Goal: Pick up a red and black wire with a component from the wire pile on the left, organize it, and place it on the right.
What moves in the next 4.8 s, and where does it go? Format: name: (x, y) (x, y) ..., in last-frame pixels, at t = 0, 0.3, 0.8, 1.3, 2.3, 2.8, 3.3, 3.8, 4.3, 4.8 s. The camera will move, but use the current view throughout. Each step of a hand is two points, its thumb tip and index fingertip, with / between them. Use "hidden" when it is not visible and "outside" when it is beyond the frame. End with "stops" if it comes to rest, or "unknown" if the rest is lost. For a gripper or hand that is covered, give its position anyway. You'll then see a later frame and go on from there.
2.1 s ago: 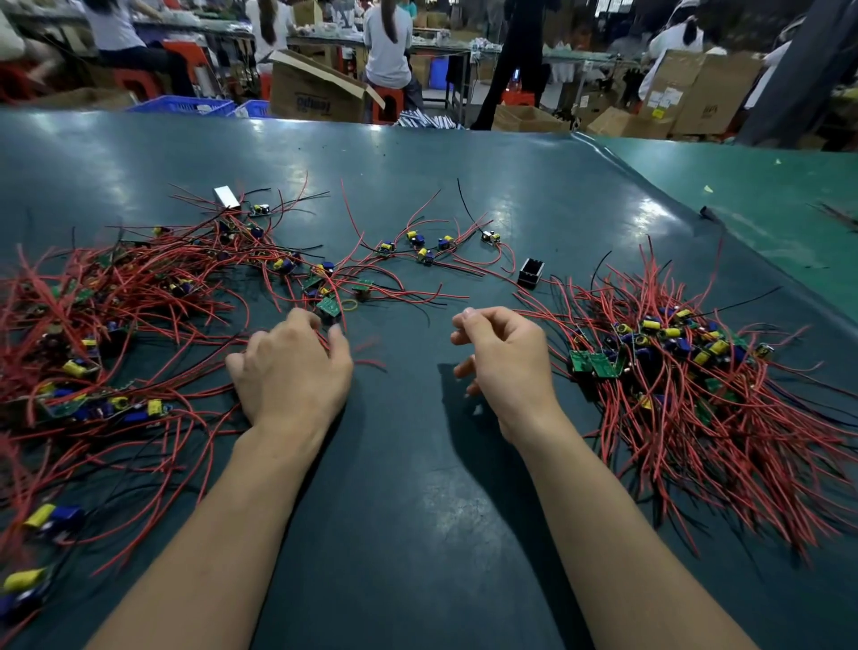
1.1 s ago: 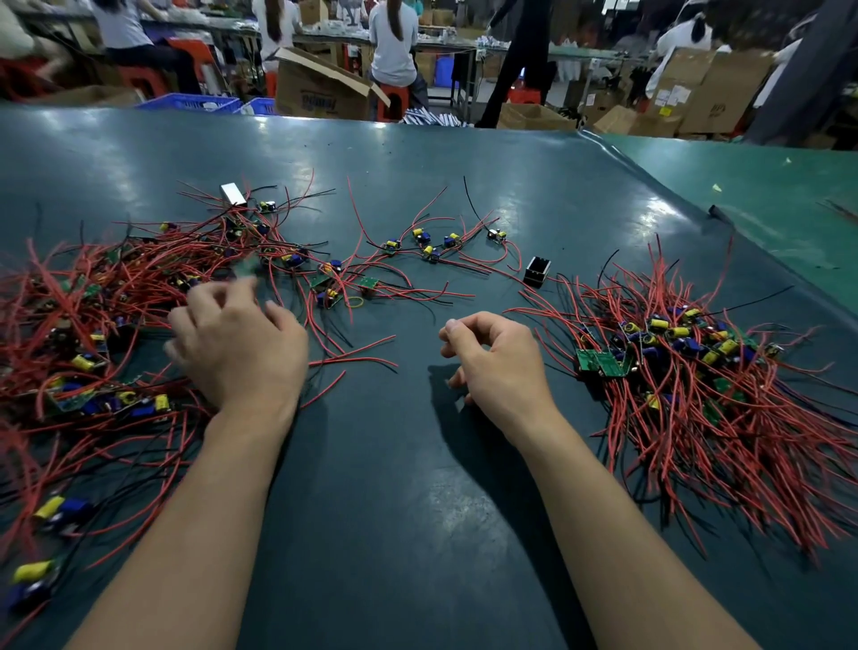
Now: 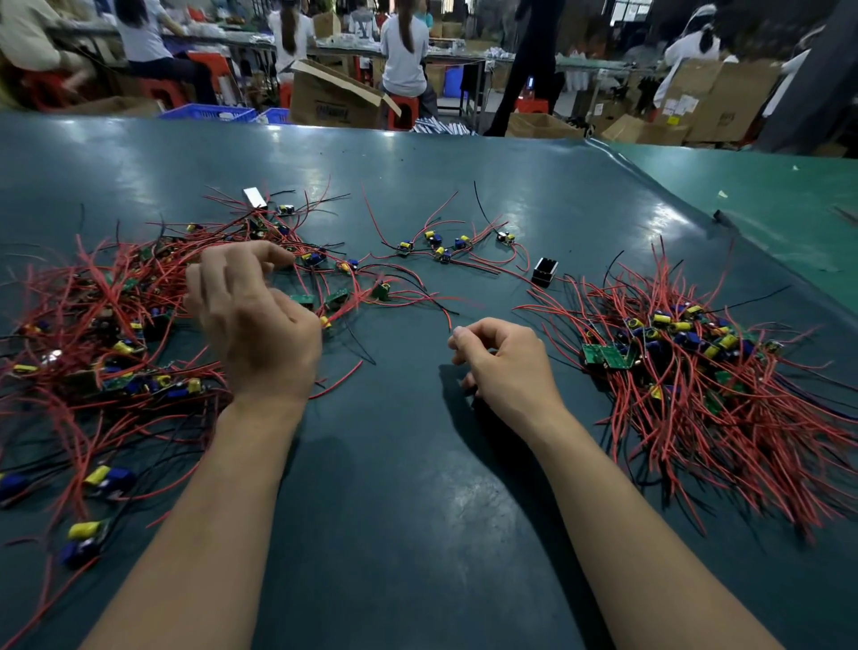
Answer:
small circuit board with red and black wires: (304, 302) (313, 302) (339, 307) (280, 258) (426, 292) (438, 301) (443, 308) (455, 314) (453, 313) (441, 309)
left hand: (260, 298)/(276, 264) (315, 320)/(308, 327) (328, 317)/(337, 279) (279, 269)/(270, 235) (437, 308)/(431, 287) (456, 314)/(445, 295) (460, 325)/(447, 300) (466, 336)/(456, 305) (465, 333)/(456, 304) (455, 329)/(440, 303)
right hand: (457, 330)/(453, 352) (457, 330)/(452, 354) (452, 331)/(449, 352) (443, 332)/(441, 352) (426, 329)/(435, 277) (450, 298)/(447, 289) (529, 279)/(528, 288) (560, 278)/(565, 271) (591, 305)/(590, 285) (469, 291)/(456, 311)

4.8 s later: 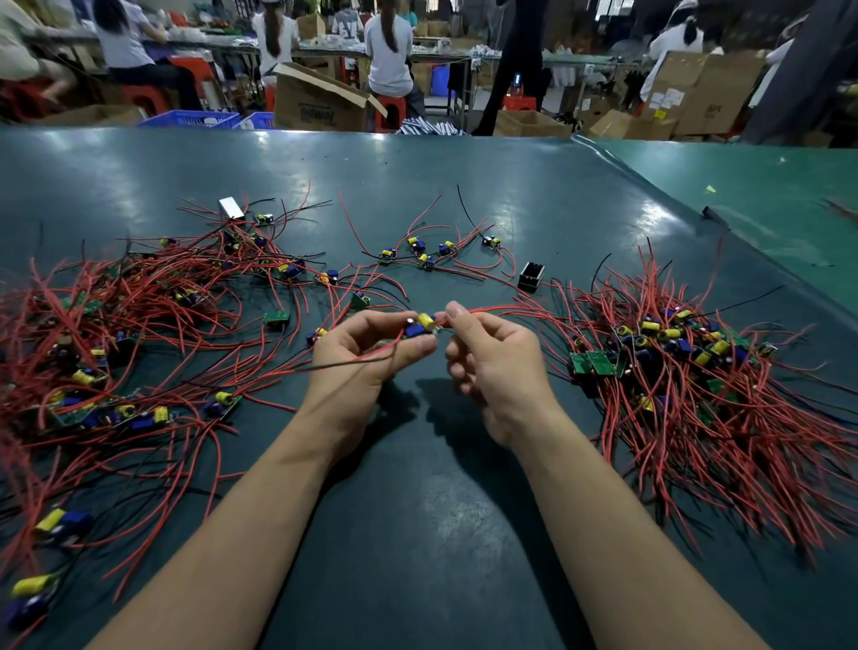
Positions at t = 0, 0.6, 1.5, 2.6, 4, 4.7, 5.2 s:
small circuit board with red and black wires: (420, 326) (366, 309) (424, 306) (404, 322) (404, 321) (419, 329) (415, 330)
left hand: (433, 347)/(418, 319) (384, 306)/(354, 310) (417, 325)/(412, 318) (397, 302)/(425, 344) (395, 302)/(420, 342) (416, 309)/(427, 352) (411, 309)/(425, 352)
right hand: (448, 305)/(435, 326) (512, 296)/(514, 293) (445, 302)/(439, 295) (439, 306)/(442, 317) (480, 292)/(475, 309) (463, 310)/(463, 314) (471, 298)/(457, 317)

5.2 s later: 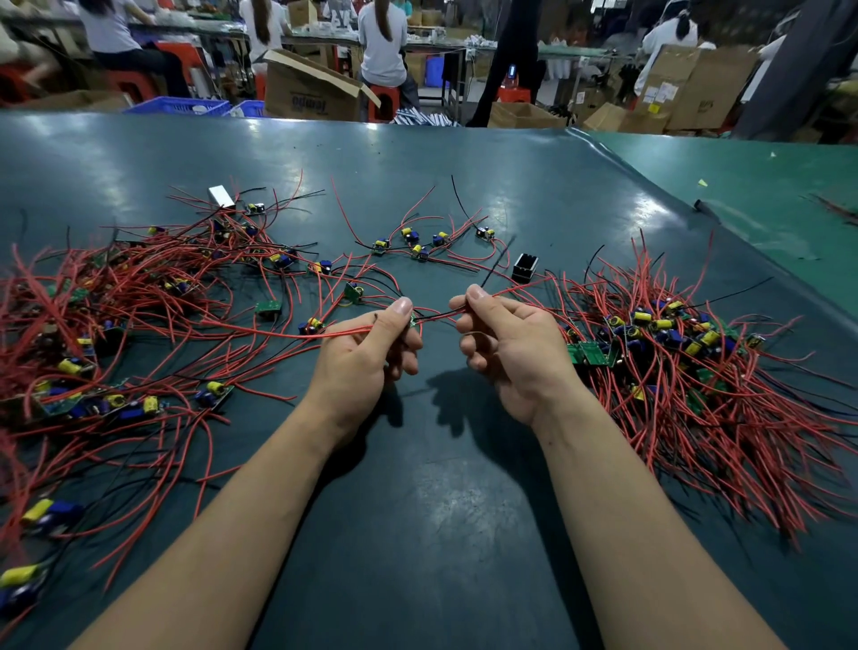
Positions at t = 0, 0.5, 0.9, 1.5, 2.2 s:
small circuit board with red and black wires: (409, 319) (398, 313) (406, 317) (409, 318) (393, 307)
left hand: (404, 298)/(418, 341) (394, 292)/(407, 333) (401, 297)/(414, 336) (402, 300)/(415, 339) (386, 287)/(404, 327)
right hand: (465, 287)/(451, 306) (476, 283)/(463, 309) (496, 282)/(487, 297) (519, 284)/(503, 301) (462, 285)/(445, 301)

